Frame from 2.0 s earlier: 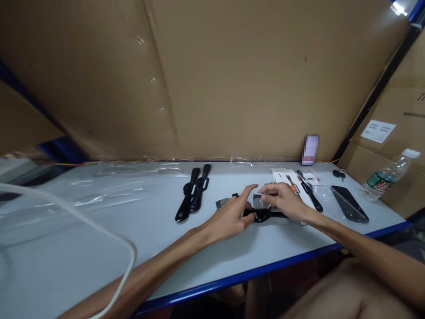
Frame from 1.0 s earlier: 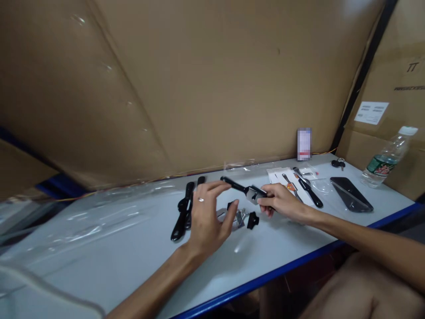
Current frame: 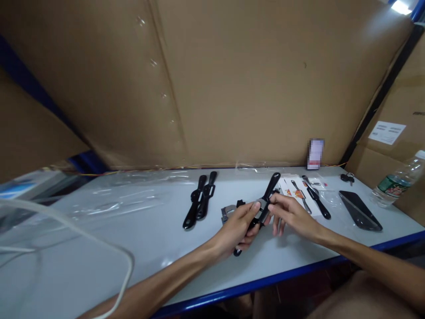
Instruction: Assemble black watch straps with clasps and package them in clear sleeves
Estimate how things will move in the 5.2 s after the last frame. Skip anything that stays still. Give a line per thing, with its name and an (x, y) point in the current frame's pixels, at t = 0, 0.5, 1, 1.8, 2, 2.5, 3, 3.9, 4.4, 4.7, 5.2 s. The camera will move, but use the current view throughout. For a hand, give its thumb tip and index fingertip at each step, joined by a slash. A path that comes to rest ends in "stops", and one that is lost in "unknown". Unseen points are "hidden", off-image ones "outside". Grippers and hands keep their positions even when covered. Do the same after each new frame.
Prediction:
black two-handled strap-shaped body: (262, 209) (263, 208) (266, 205) (266, 206) (265, 206) (265, 205) (253, 196) (257, 202) (260, 206) (266, 216) (261, 223)
slotted metal plate: (260, 206) (260, 207) (262, 204) (262, 204) (261, 204) (261, 204) (251, 195) (255, 199) (257, 204) (264, 214) hidden
black clasp cap: (276, 193) (276, 193) (276, 193) (276, 193) (276, 193) (276, 193) (276, 193) (276, 202) (275, 193) (285, 193) (262, 215)
left hand: (265, 201)/(264, 220) (265, 201)/(262, 219) (268, 205)/(261, 219) (265, 205)/(260, 219) (266, 204)/(259, 219) (267, 206)/(260, 218) (257, 196)/(248, 213) (259, 202)/(250, 216) (262, 206)/(257, 218) (268, 214)/(262, 226) (265, 203)/(257, 233)
right hand: (266, 206)/(270, 210) (265, 210)/(272, 215) (267, 208)/(272, 214) (267, 206)/(273, 214) (267, 206)/(273, 214) (268, 204)/(272, 212) (283, 200)/(281, 200) (284, 207)/(279, 206) (283, 203)/(278, 205) (290, 192)/(283, 194) (273, 224)/(266, 229)

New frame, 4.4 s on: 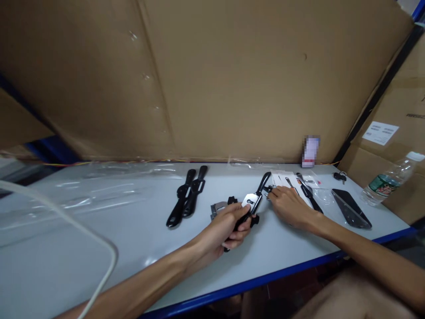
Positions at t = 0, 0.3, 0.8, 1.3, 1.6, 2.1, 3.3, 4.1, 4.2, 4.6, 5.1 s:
black two-handled strap-shaped body: (253, 204) (260, 214) (254, 222) (256, 222) (261, 216) (250, 199) (260, 224) (260, 222) (259, 222) (258, 222) (256, 223)
slotted metal plate: (250, 202) (257, 212) hidden hidden hidden hidden hidden hidden hidden hidden hidden
black clasp cap: (270, 191) (282, 191) (257, 214) (257, 214) (258, 210) (247, 196) (258, 218) (256, 216) (256, 216) hidden hidden
left hand: (256, 204)/(249, 216) (262, 213)/(255, 225) (259, 201)/(250, 232) (263, 215)/(257, 223) (263, 214)/(254, 225) (252, 200)/(243, 213) (268, 220)/(258, 227) (270, 219)/(256, 227) (268, 215)/(258, 227) (266, 209)/(259, 224) (268, 211)/(256, 229)
right hand: (277, 201)/(271, 202) (285, 190)/(279, 192) (267, 223)/(259, 228) (270, 218)/(254, 220) (279, 199)/(266, 201) (288, 185)/(278, 186) (257, 211)/(258, 218) (257, 207)/(261, 214) (257, 207)/(262, 214) (259, 208)/(263, 214) (258, 218)/(254, 210)

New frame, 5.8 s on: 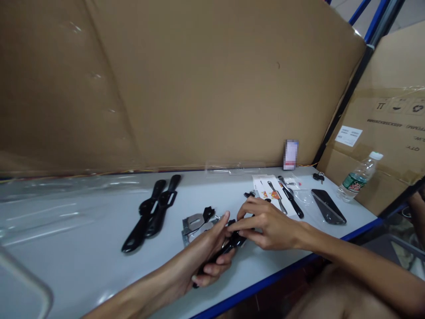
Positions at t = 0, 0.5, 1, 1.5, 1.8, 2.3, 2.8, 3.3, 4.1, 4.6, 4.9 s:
left hand: (236, 208)/(232, 246) (240, 213)/(239, 244) (236, 211)/(229, 242) (236, 210)/(232, 243) (236, 221)/(231, 240) (235, 233)/(230, 236) (239, 235)/(232, 238) (236, 236)/(232, 237) (236, 221)/(235, 237) (240, 217)/(233, 240) (240, 218)/(232, 238)
right hand: (237, 232)/(226, 235) (235, 241)/(240, 228) (241, 216)/(245, 230) (233, 233)/(238, 237) (236, 226)/(242, 234) (236, 224)/(241, 229) (235, 229)/(238, 234) (235, 228)/(243, 231) (238, 229)/(239, 222) (239, 224)/(240, 227) (236, 225)/(239, 227)

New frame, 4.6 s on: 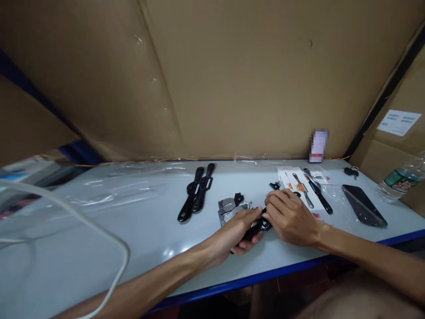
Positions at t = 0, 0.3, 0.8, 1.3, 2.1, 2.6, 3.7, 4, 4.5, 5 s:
black two-handled strap-shaped body: (259, 225) (259, 225) (262, 206) (273, 201) (254, 190) (260, 195) (255, 186) stops
left hand: (268, 204)/(261, 224) (268, 205)/(261, 223) (263, 200)/(267, 207) (263, 210)/(271, 193) (241, 190)/(242, 188) (240, 189)/(240, 179) (249, 199)/(250, 194) (246, 197)/(247, 197) (242, 204)/(251, 198) (238, 200)/(248, 191)
right hand: (266, 211)/(267, 214) (264, 211)/(266, 213) (271, 203)/(266, 188) (283, 201)/(283, 200) (268, 195)/(268, 196) (269, 204)/(273, 206) (272, 223)/(267, 225) (269, 233)/(264, 233) (270, 236)/(254, 220) (270, 231)/(261, 229)

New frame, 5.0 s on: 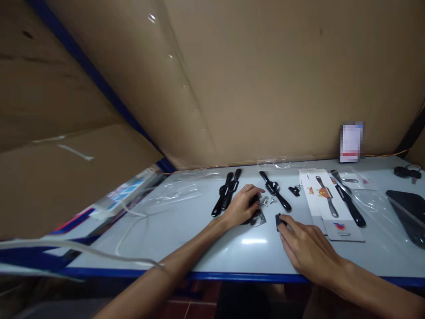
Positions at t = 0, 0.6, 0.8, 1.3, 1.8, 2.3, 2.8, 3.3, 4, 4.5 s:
black two-handled strap-shaped body: (232, 187) (236, 180) (238, 180) (244, 178) (259, 194) (247, 181) (251, 187) (249, 192) stops
black two-handled strap-shaped body: (224, 191) (230, 176) (229, 179) (225, 187) (222, 196) stops
left hand: (257, 202)/(267, 194) (238, 186)/(233, 184) (236, 187)/(234, 185) (249, 177)/(249, 180) (257, 187)/(267, 195) (246, 176)/(257, 180) (249, 181)/(259, 184) (252, 185)/(255, 194) (251, 186)/(260, 188) (253, 187)/(263, 190)
right hand: (286, 236)/(277, 232) (285, 233)/(281, 227) (285, 233)/(281, 228) (285, 234)/(280, 229) (295, 234)/(281, 225) (295, 231)/(280, 219) (289, 230)/(281, 216) (289, 229)/(280, 218) (289, 229)/(280, 219) (304, 202)/(296, 197)

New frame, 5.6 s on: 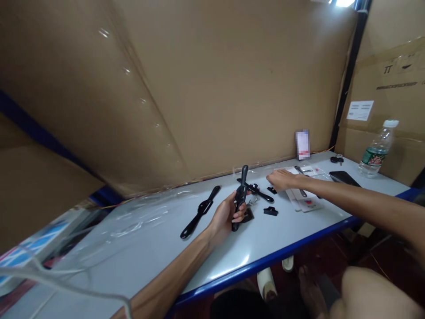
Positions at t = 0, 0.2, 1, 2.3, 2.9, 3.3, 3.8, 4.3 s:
black two-handled strap-shaped body: (241, 195) (241, 194) (217, 183) (230, 186) stops
slotted metal plate: (248, 216) (248, 216) (248, 216) (239, 179) (240, 178) (240, 185) (241, 179) (239, 181)
left hand: (241, 191)/(249, 192) (240, 191)/(249, 192) (215, 183)/(225, 176) (227, 184)/(230, 190) (224, 184)/(232, 183) (226, 183)/(229, 191) (226, 182)/(231, 187) (225, 182)/(227, 189)
right hand: (277, 186)/(273, 184) (275, 185)/(272, 184) (254, 201)/(250, 200) (237, 183)/(244, 184) (244, 183)/(244, 174) (237, 182)/(243, 180) (243, 179)/(244, 173) (239, 182)/(244, 179)

